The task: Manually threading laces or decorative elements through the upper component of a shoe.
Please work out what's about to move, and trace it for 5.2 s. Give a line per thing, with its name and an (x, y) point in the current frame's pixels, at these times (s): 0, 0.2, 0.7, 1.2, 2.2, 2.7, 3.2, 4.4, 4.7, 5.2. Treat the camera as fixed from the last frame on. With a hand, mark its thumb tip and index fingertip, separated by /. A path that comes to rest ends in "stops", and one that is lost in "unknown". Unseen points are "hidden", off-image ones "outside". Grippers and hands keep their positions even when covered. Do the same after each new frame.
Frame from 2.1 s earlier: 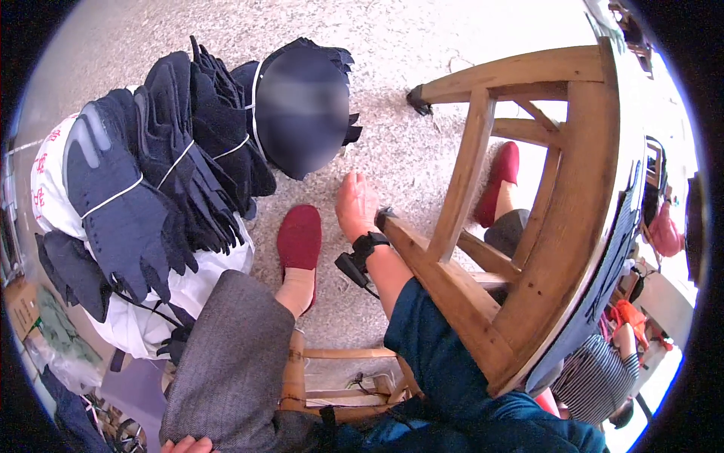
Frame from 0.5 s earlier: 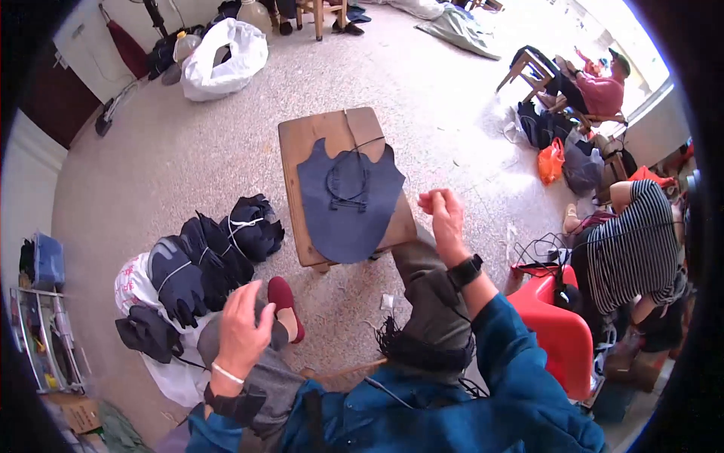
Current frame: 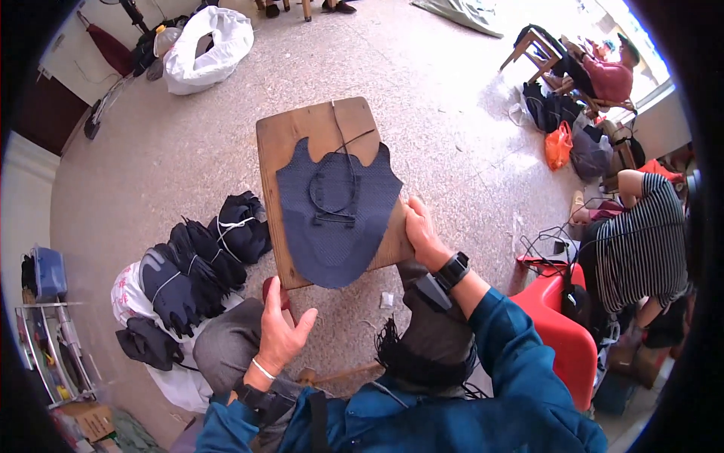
wooden stool: (326, 136) (322, 158) (298, 255) (296, 262) stops
black shoelace: (333, 211) (333, 211) (333, 211) (333, 211) (320, 325) (318, 370) (316, 371) (323, 381) stops
left hand: (314, 312)/(278, 276) (310, 341)/(275, 301) (302, 412)/(274, 382) (278, 377)/(270, 366) (283, 303)/(281, 301) (271, 368)/(278, 355) (290, 364)/(295, 361) (312, 382)/(311, 377) (312, 382)/(311, 380) (310, 382)/(307, 383)
right hand: (402, 204)/(396, 213) (400, 232)/(394, 236) (384, 307)/(382, 313) (399, 298)/(394, 303) (343, 320)/(341, 318) (336, 346)/(332, 340) (339, 355)/(336, 350) (334, 369)/(326, 364) (332, 371)/(324, 366) (329, 373)/(323, 370)

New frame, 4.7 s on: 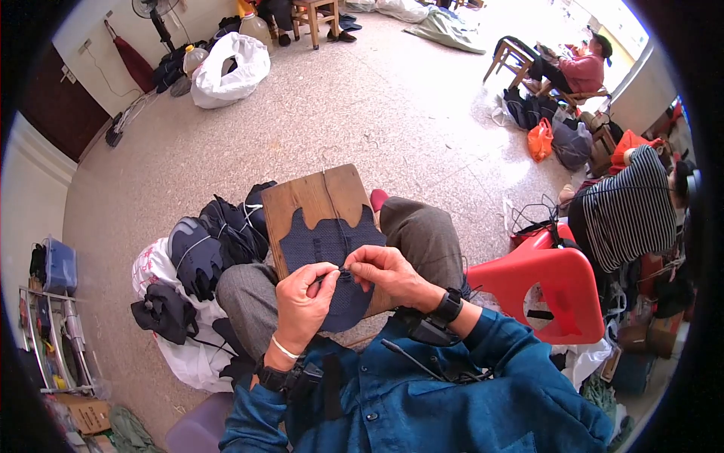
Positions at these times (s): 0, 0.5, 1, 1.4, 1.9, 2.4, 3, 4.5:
black shoelace: (343, 267) (341, 268) (342, 269) (340, 267) (338, 262) (339, 276) (326, 272) (324, 270)
left hand: (335, 271)/(334, 269) (332, 271)/(330, 272) (334, 272)/(332, 273) (328, 272)/(327, 271) (330, 267)/(332, 267) (328, 258)/(330, 256) (298, 259)/(300, 258) (305, 275)/(306, 270)
right hand: (351, 266)/(344, 267) (348, 270)/(343, 273) (347, 273)/(343, 273) (349, 269)/(346, 266) (341, 266)/(340, 263) (333, 251)/(328, 253) (331, 243)/(330, 247) (340, 279)/(330, 260)

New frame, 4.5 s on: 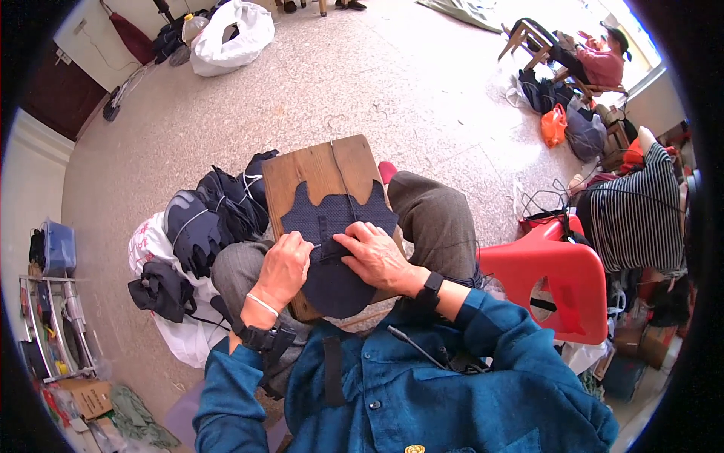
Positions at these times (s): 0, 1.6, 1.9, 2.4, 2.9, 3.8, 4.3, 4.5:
black shoelace: (328, 249) (327, 244) (325, 245) (325, 246) (331, 247) (349, 252) (365, 251) (360, 250)
left hand: (308, 254)/(309, 248) (319, 250)/(317, 248) (315, 251)/(314, 247) (315, 252)/(309, 241) (318, 249)/(315, 249) (317, 251)/(318, 239) (323, 253)/(317, 243) (323, 253)/(318, 243)
right hand: (346, 259)/(336, 239) (339, 255)/(335, 240) (336, 249)/(337, 237) (337, 245)/(336, 237) (343, 251)/(345, 241) (387, 252)/(391, 246) (438, 253)/(441, 248) (410, 259)/(413, 254)

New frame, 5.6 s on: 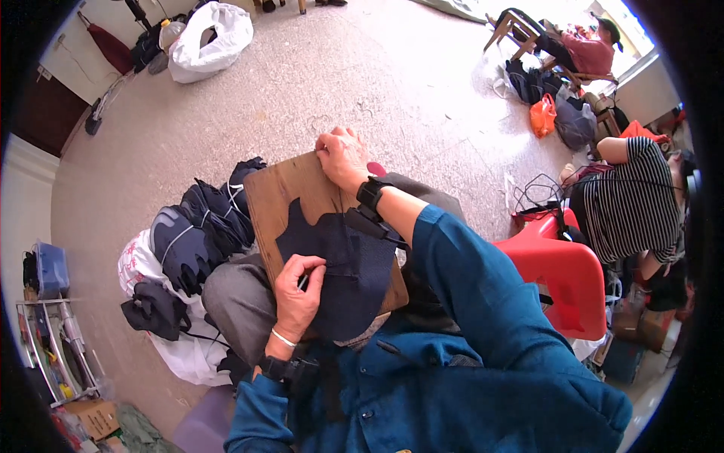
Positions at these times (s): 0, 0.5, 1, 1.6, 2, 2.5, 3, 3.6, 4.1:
left hand: (322, 266)/(321, 263) (311, 260)/(310, 258) (290, 242)/(303, 240) (344, 264)/(344, 260) (347, 269)/(345, 261) (343, 271)/(341, 259) (342, 267)/(340, 257) (341, 265)/(339, 260) (341, 266)/(338, 264)
right hand: (320, 152)/(322, 149) (338, 160)/(339, 159) (376, 262)/(375, 260) (370, 262)/(372, 262) (367, 262)/(369, 262) (374, 263)/(369, 257) (369, 266)/(371, 262) (357, 264)/(358, 255) (353, 263)/(354, 259)

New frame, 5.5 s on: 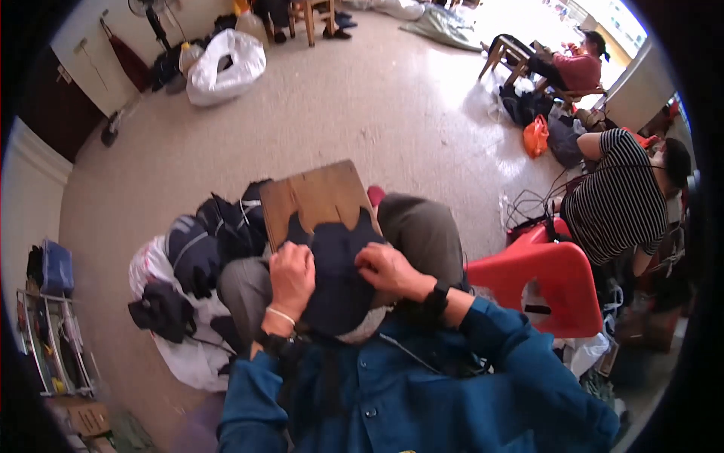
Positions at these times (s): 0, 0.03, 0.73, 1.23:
right hand: (363, 271)/(362, 265) (364, 270)/(362, 265) (343, 266)/(341, 256) (339, 263)/(342, 257)

